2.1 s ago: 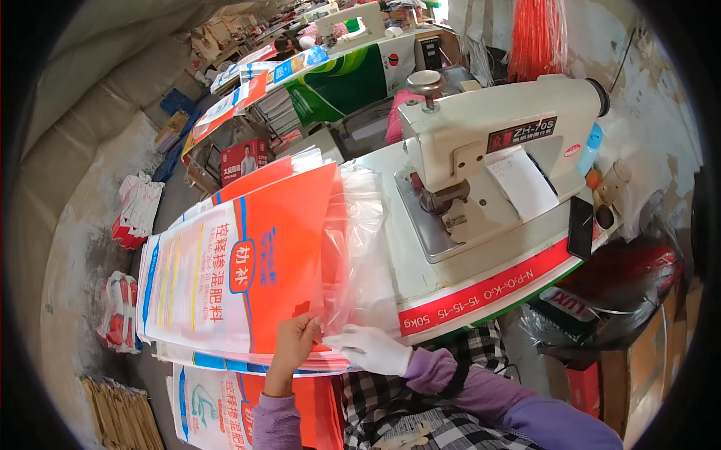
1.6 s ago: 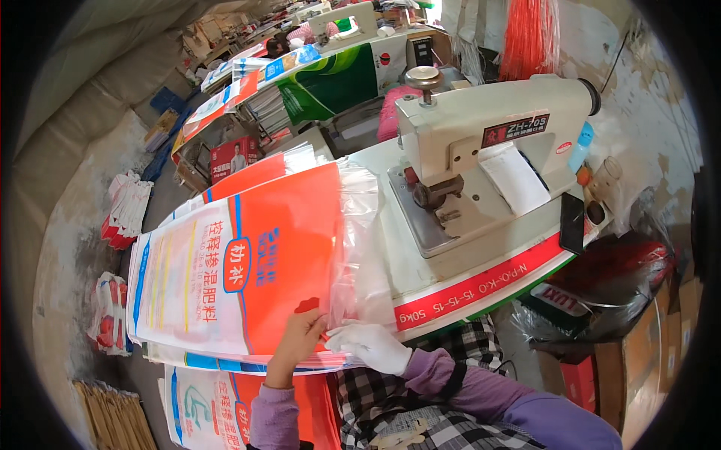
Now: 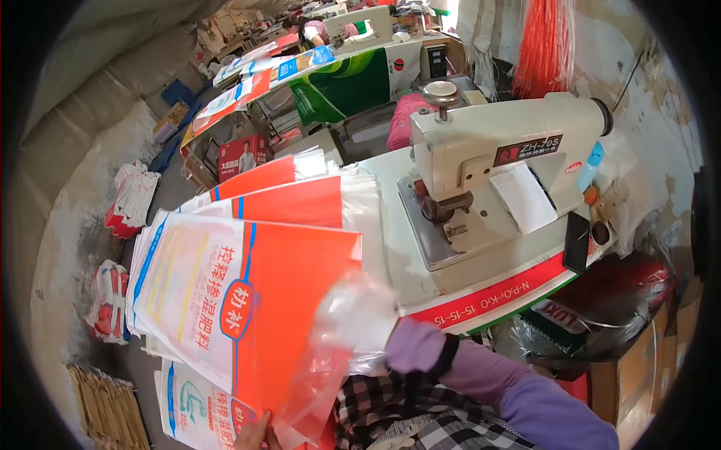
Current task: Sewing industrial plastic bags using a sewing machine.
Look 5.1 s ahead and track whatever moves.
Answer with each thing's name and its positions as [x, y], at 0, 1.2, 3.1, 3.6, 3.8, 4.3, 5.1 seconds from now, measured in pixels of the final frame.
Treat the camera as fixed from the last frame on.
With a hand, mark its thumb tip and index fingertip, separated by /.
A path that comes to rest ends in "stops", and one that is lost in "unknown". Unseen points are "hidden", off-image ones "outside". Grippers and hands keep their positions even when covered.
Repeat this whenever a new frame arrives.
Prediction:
orange and white plastic fertilizer bag with clear liner: [244, 309] [191, 327] [322, 272] [360, 278] [353, 295] [360, 287] [333, 275]
left hand: [264, 424]/[269, 413] [121, 276]/[119, 270] [380, 351]/[387, 334] [436, 350]/[433, 345] [411, 392]/[411, 385] [399, 240]/[410, 235] [382, 329]/[380, 323]
right hand: [338, 306]/[340, 285] [281, 393]/[266, 390] [379, 333]/[373, 315] [426, 370]/[426, 332] [440, 371]/[441, 339] [428, 325]/[445, 293] [435, 356]/[440, 324]

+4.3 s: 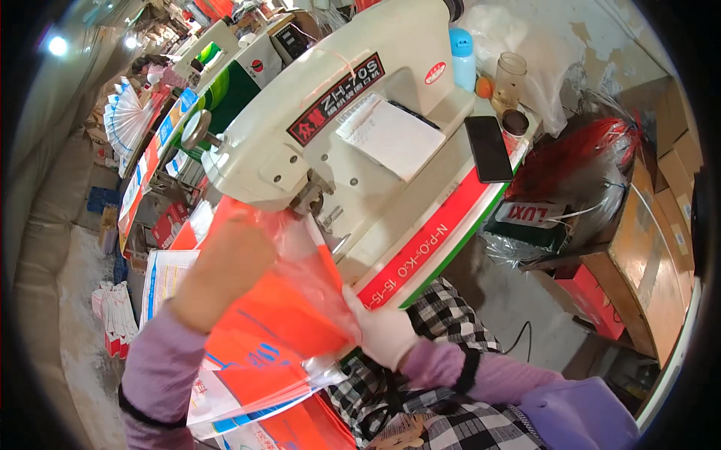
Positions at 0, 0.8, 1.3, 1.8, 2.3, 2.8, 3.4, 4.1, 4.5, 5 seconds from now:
orange and white plastic fertilizer bag with clear liner: [259, 324] [240, 323] [242, 322] [241, 300] [228, 296] [205, 326] [239, 318] [234, 329] [234, 294] [202, 328]
left hand: [265, 269]/[274, 259] [313, 343]/[313, 337] [375, 391]/[372, 387] [369, 382]/[377, 364] [159, 274]/[161, 274] [134, 371]/[134, 362] [306, 259]/[300, 242] [353, 261]/[336, 238] [258, 383]/[226, 361] [209, 415]/[200, 389]
right hand: [352, 322]/[355, 283] [370, 350]/[362, 316] [365, 305]/[361, 269] [328, 251]/[327, 224] [337, 263]/[343, 253] [345, 385]/[332, 378] [382, 372]/[402, 373] [396, 376]/[408, 372] [376, 318]/[392, 316] [292, 387]/[278, 365]

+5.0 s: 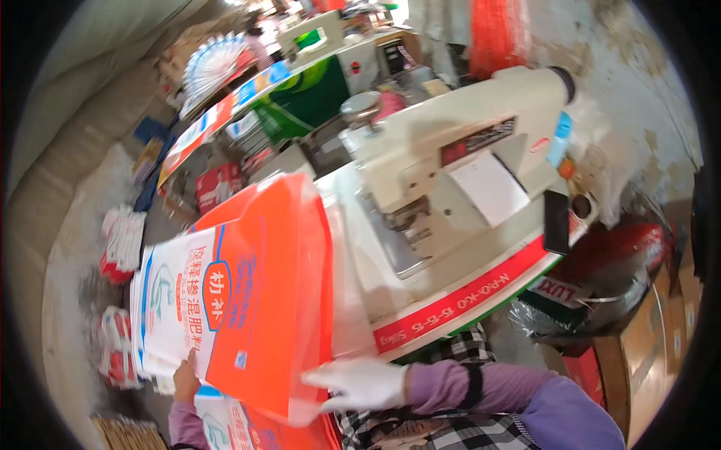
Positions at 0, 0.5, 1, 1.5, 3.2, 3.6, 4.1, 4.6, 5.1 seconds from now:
orange and white plastic fertilizer bag with clear liner: [231, 296] [213, 348] [226, 341] [226, 361] [233, 448] stops
orange and white plastic fertilizer bag with clear liner: [165, 342] [165, 342] [165, 342] [165, 342] [231, 309] [227, 303] [223, 309] [228, 305] [233, 336]
left hand: [191, 379]/[191, 352] [248, 291]/[242, 276] [285, 282]/[254, 266] [280, 437]/[283, 443] [333, 318]/[331, 320] [286, 320]/[294, 317] [311, 339]/[298, 319] [296, 343]/[305, 354] [276, 440]/[274, 436]
right hand: [325, 384]/[314, 358] [333, 332]/[328, 321] [364, 321]/[368, 322] [346, 329]/[333, 311] [415, 338]/[409, 328] [333, 316]/[349, 311] [317, 347]/[319, 343] [317, 364]/[309, 355] [308, 268]/[317, 268]

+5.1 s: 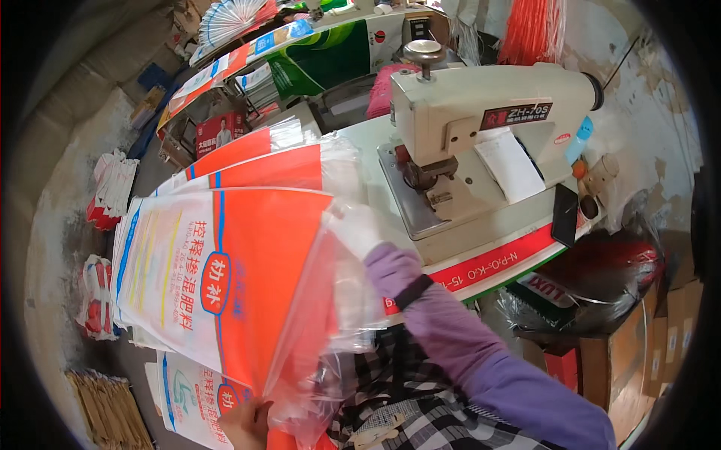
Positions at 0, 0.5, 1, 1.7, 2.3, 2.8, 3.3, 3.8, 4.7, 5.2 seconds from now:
orange and white plastic fertilizer bag with clear liner: [229, 283] [226, 289] [181, 330] [324, 252] [308, 218] [287, 252] [286, 241] [336, 247] [317, 234] [319, 233]
left hand: [263, 403]/[261, 399] [253, 403]/[252, 409] [102, 353]/[103, 343] [371, 184]/[382, 183] [348, 247]/[353, 242] [388, 327]/[390, 321] [443, 328]/[442, 319] [392, 362]/[391, 344] [433, 371]/[431, 365] [416, 368]/[440, 356]
right hand: [322, 218]/[329, 220] [340, 244]/[332, 235] [252, 408]/[243, 401] [453, 321]/[452, 305] [424, 247]/[414, 236] [408, 285]/[391, 284] [403, 345]/[403, 315] [413, 334]/[424, 292] [417, 261]/[425, 229] [400, 230]/[404, 203]

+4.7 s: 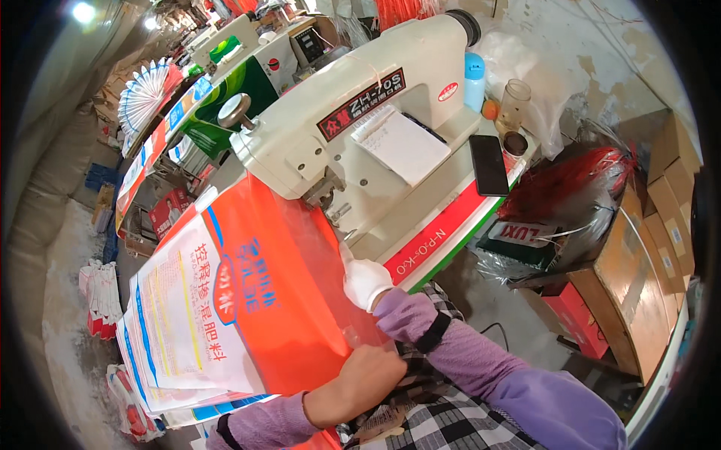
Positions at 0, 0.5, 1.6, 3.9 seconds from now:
orange and white plastic fertilizer bag with clear liner: [239, 292] [245, 289] [234, 300] [206, 345]
left hand: [390, 376]/[387, 370] [364, 380]/[386, 363] [347, 284]/[343, 258] [220, 422]/[234, 413]
right hand: [350, 275]/[348, 242] [330, 251]/[325, 224] [363, 374]/[367, 368] [314, 423]/[324, 402]

